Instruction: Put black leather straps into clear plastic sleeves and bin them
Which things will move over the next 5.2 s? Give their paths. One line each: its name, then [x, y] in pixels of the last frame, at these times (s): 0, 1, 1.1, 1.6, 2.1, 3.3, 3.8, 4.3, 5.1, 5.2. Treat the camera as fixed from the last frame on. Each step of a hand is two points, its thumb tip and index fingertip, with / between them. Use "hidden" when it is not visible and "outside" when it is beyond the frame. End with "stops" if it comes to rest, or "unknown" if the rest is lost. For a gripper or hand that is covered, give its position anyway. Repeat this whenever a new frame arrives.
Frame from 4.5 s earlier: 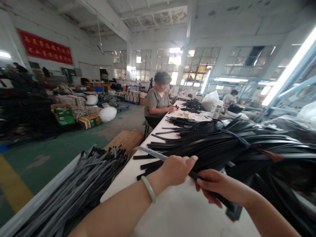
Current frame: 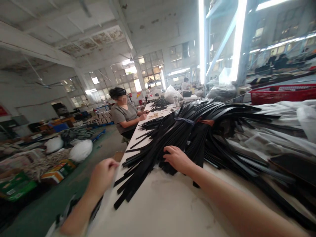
clear plastic sleeve: hidden [155, 170] [156, 171] [156, 170] [158, 172] [154, 175] [160, 180] [162, 176] [157, 175] [155, 167]
black leather strap: hidden [159, 153] [160, 153] [161, 167] [164, 164] [165, 164] [166, 168] [161, 165] stops
right hand: [166, 160]/[164, 160] [160, 157]/[162, 159] [161, 157]/[164, 158] [162, 167]/[157, 164] [166, 166]/[162, 167] [164, 165]/[175, 171] [164, 177]/[173, 176] [164, 168]/[167, 169] [161, 164]/[165, 164] [164, 160]/[168, 159]

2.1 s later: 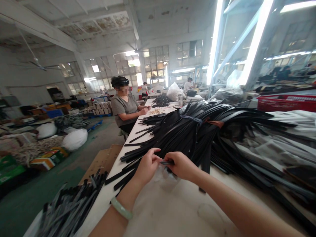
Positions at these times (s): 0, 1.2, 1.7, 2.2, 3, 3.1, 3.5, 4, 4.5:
clear plastic sleeve: [162, 171] [156, 174] [163, 180] [165, 176] [159, 174] [158, 165] [125, 171] [113, 175] [111, 174]
black leather strap: [168, 163] [169, 163] [170, 167] [165, 164] [165, 163] [165, 161] [162, 160] stops
left hand: [161, 160]/[161, 151] [159, 166]/[158, 154] [164, 172]/[170, 159] [159, 166]/[164, 154] [158, 167]/[155, 168] [155, 163]/[152, 167] [149, 158]/[151, 161] stops
right hand: [171, 166]/[166, 166] [169, 164]/[181, 171] [168, 178]/[176, 176] [168, 168]/[171, 169] [165, 163]/[169, 163] [169, 159]/[173, 158] [167, 162]/[169, 162] [168, 162]/[172, 162] [170, 163]/[174, 161]

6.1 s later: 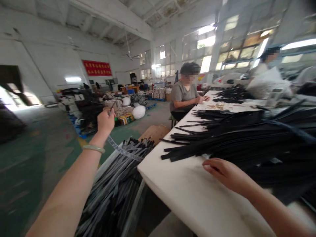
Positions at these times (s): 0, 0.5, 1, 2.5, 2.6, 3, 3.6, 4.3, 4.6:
clear plastic sleeve: [120, 149] [91, 126] hidden hidden hidden hidden hidden hidden hidden
black leather strap: [113, 142] [93, 125] hidden hidden hidden hidden hidden hidden hidden
clear plastic sleeve: hidden [207, 160] [235, 144] hidden hidden [210, 148] [195, 146] stops
black leather strap: hidden hidden hidden hidden hidden [220, 144] [224, 141] [225, 139] [228, 137]
left hand: [113, 109]/[115, 116] [89, 129]/[87, 132] [160, 126]/[159, 123] unknown
right hand: [207, 167]/[205, 168] [205, 167]/[214, 174] [250, 137]/[250, 149] [220, 151]/[222, 139] [220, 152]/[221, 140] [215, 151]/[212, 148] [234, 144]/[231, 145] [236, 143]/[235, 147] [240, 141]/[236, 141]

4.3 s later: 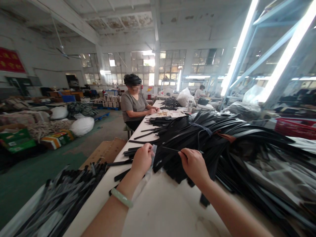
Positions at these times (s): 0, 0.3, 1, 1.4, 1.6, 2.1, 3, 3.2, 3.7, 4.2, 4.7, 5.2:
clear plastic sleeve: [149, 168] [151, 166] [151, 168] [158, 159] [160, 159] [158, 157] [132, 170] [133, 172] [129, 169] [90, 171] [89, 186] [107, 180]
black leather strap: [173, 150] [175, 148] [173, 153] [173, 154] [173, 154] [167, 155] [164, 160] [166, 163] [164, 162] [152, 168] [155, 168] [156, 173]
left hand: [151, 152]/[154, 151] [155, 155]/[155, 157] [156, 157]/[157, 158] [160, 156]/[161, 159] [160, 157]/[162, 159] [157, 155]/[159, 158] [159, 161]/[155, 163] [168, 167]/[162, 163] [160, 165]/[155, 166] [130, 167]/[128, 171] [133, 172]/[132, 176] [144, 169]/[143, 173]
right hand: [180, 152]/[180, 156] [183, 151]/[180, 151] [180, 153]/[178, 154] [180, 154]/[179, 154] [180, 154]/[179, 154] [174, 157]/[174, 157] [171, 163]/[167, 160] [170, 164]/[166, 162] [174, 166]/[163, 158] [169, 170]/[162, 165] [168, 172]/[166, 173] [169, 170]/[171, 176]

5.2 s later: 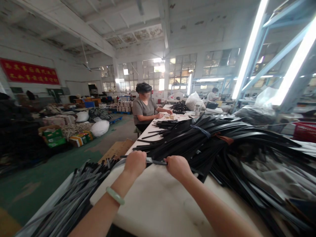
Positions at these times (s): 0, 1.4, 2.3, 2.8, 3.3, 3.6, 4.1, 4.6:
clear plastic sleeve: [121, 162] outside hidden hidden hidden hidden hidden hidden
black leather strap: [156, 162] outside hidden hidden hidden hidden hidden hidden
clear plastic sleeve: hidden [163, 167] [161, 159] [134, 154] [96, 145] [160, 156] [155, 160] [156, 158]
left hand: [146, 158]/[146, 161] outside [159, 160]/[158, 163] unknown
right hand: [166, 161]/[169, 166] [165, 169]/[165, 166] [178, 156]/[175, 156] [159, 175]/[153, 171] [160, 171]/[153, 167] [159, 162]/[159, 152] [156, 161]/[161, 165] [156, 162]/[161, 165]

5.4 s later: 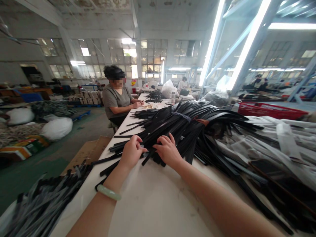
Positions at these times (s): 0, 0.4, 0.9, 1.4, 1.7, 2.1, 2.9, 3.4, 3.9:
clear plastic sleeve: [143, 151] [139, 151] [141, 150] [111, 177] [112, 161] [145, 152] [102, 163] [109, 162] [111, 159]
black leather strap: [152, 151] [154, 142] [154, 145] [152, 150] [152, 147] [151, 150] [148, 152] [151, 156] [149, 155]
left hand: [146, 149]/[142, 143] [141, 148]/[141, 140] [139, 148]/[143, 139] [147, 150]/[151, 143] [142, 148]/[147, 141] [147, 155]/[144, 150] [138, 151]/[137, 154] [144, 155]/[144, 158] [145, 159]/[145, 157]
right hand: [156, 150]/[153, 148] [162, 141]/[160, 144] [163, 144]/[161, 147] [154, 153]/[153, 153] [162, 146]/[159, 147] [154, 151]/[155, 154] [154, 154]/[156, 156] [156, 157]/[155, 160] [149, 161]/[146, 148]

